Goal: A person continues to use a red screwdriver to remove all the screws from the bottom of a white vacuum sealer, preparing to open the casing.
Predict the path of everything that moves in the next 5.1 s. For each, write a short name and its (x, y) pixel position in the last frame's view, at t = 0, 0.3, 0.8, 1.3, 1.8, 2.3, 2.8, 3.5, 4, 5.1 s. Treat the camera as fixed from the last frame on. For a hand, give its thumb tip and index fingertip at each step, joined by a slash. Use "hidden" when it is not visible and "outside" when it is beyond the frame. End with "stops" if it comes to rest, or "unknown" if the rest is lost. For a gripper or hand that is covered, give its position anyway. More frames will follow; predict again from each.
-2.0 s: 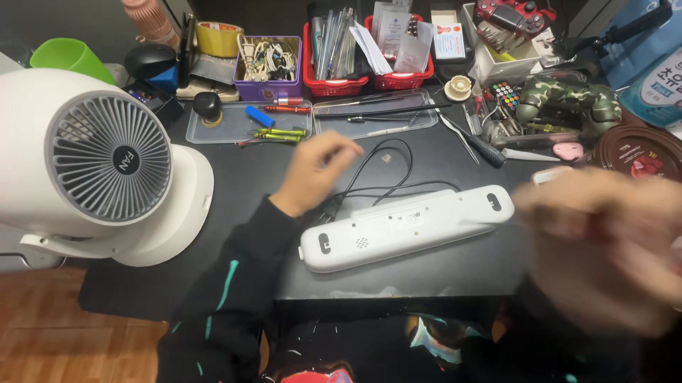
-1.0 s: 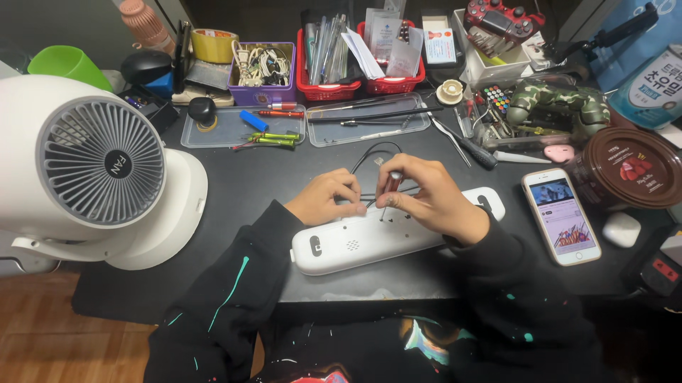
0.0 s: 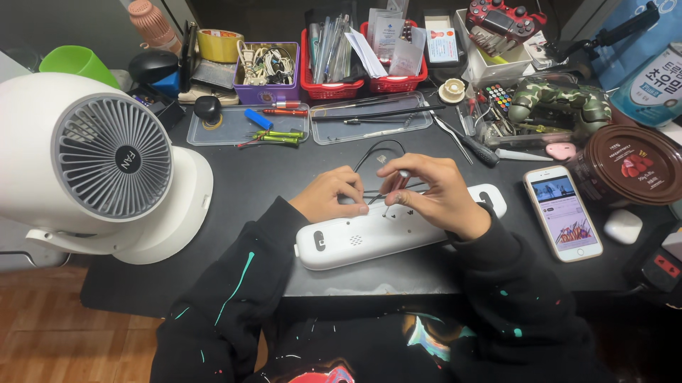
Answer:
right hand: (384, 197)/(382, 175) (383, 203)/(385, 177) (380, 203)/(387, 180) (379, 201)/(378, 158) (381, 204)/(386, 143) (384, 213)/(402, 141) (385, 194)/(394, 152) (388, 194)/(389, 158) stops

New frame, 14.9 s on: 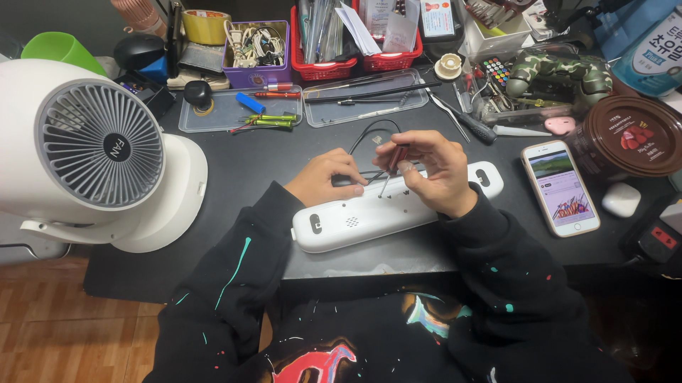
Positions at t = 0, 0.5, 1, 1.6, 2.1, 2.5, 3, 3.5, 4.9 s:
right hand: (398, 161)/(393, 138) (400, 158)/(397, 135) (399, 159)/(395, 139) (385, 176)/(387, 157) (392, 171)/(384, 150) (383, 176)/(382, 151) (393, 169)/(382, 144) (389, 167)/(385, 140) (394, 166)/(382, 147)

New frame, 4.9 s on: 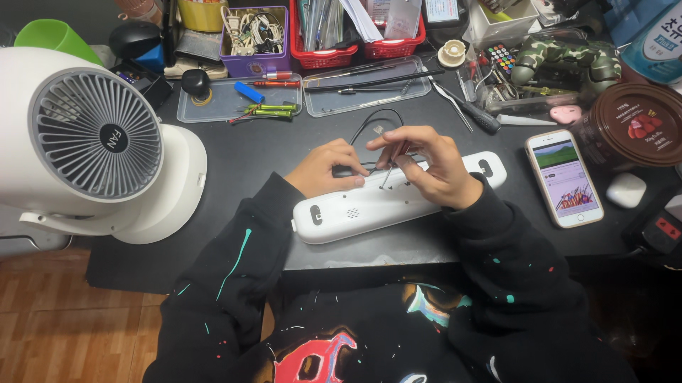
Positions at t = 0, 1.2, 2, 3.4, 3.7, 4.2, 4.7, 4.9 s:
red screwdriver: (395, 156) (395, 156) (395, 157) (396, 156) (401, 147) (396, 136) (402, 129) (402, 131)
small metal screw: (382, 188) (380, 188) (381, 188) (380, 187) (377, 184) (364, 166) hidden hidden
left hand: (366, 179)/(366, 175) (366, 179)/(366, 175) (366, 179)/(366, 176) (366, 178)/(366, 176) (366, 179)/(368, 172) (364, 172)/(365, 171) (313, 108)/(315, 104) (308, 108)/(307, 105)
right hand: (397, 157)/(385, 137) (398, 157)/(390, 137) (397, 159)/(392, 139) (405, 151)/(398, 133) (415, 143)/(414, 121) (413, 134)/(420, 111) (419, 128)/(427, 103) (417, 128)/(424, 103)

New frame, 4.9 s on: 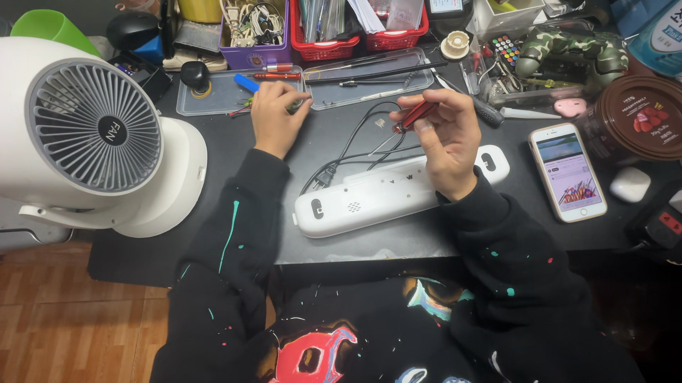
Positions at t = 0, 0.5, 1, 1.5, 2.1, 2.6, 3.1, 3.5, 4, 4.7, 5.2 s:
red screwdriver: (404, 123) (402, 125) (400, 127) (400, 129) (399, 129) (396, 138) (407, 133) (397, 148) (362, 163) (351, 164) (350, 165)
left hand: (309, 100)/(307, 97) (318, 102)/(319, 100) (326, 104)/(327, 100) (326, 109)/(328, 102) (326, 113)/(327, 98) (359, 138)/(361, 139) (366, 170)/(367, 172) (374, 173)/(376, 174) (373, 173)/(359, 175) (367, 174)/(356, 174) (371, 172)/(362, 175)
right hand: (420, 121)/(427, 95) (416, 123)/(422, 96) (415, 123)/(418, 97) (414, 125)/(418, 99) (411, 127)/(415, 101) (396, 138)/(406, 108) (411, 123)/(405, 99) (397, 154)/(407, 134) (357, 172)/(368, 143) (339, 182)/(341, 153) (343, 176)/(340, 156)

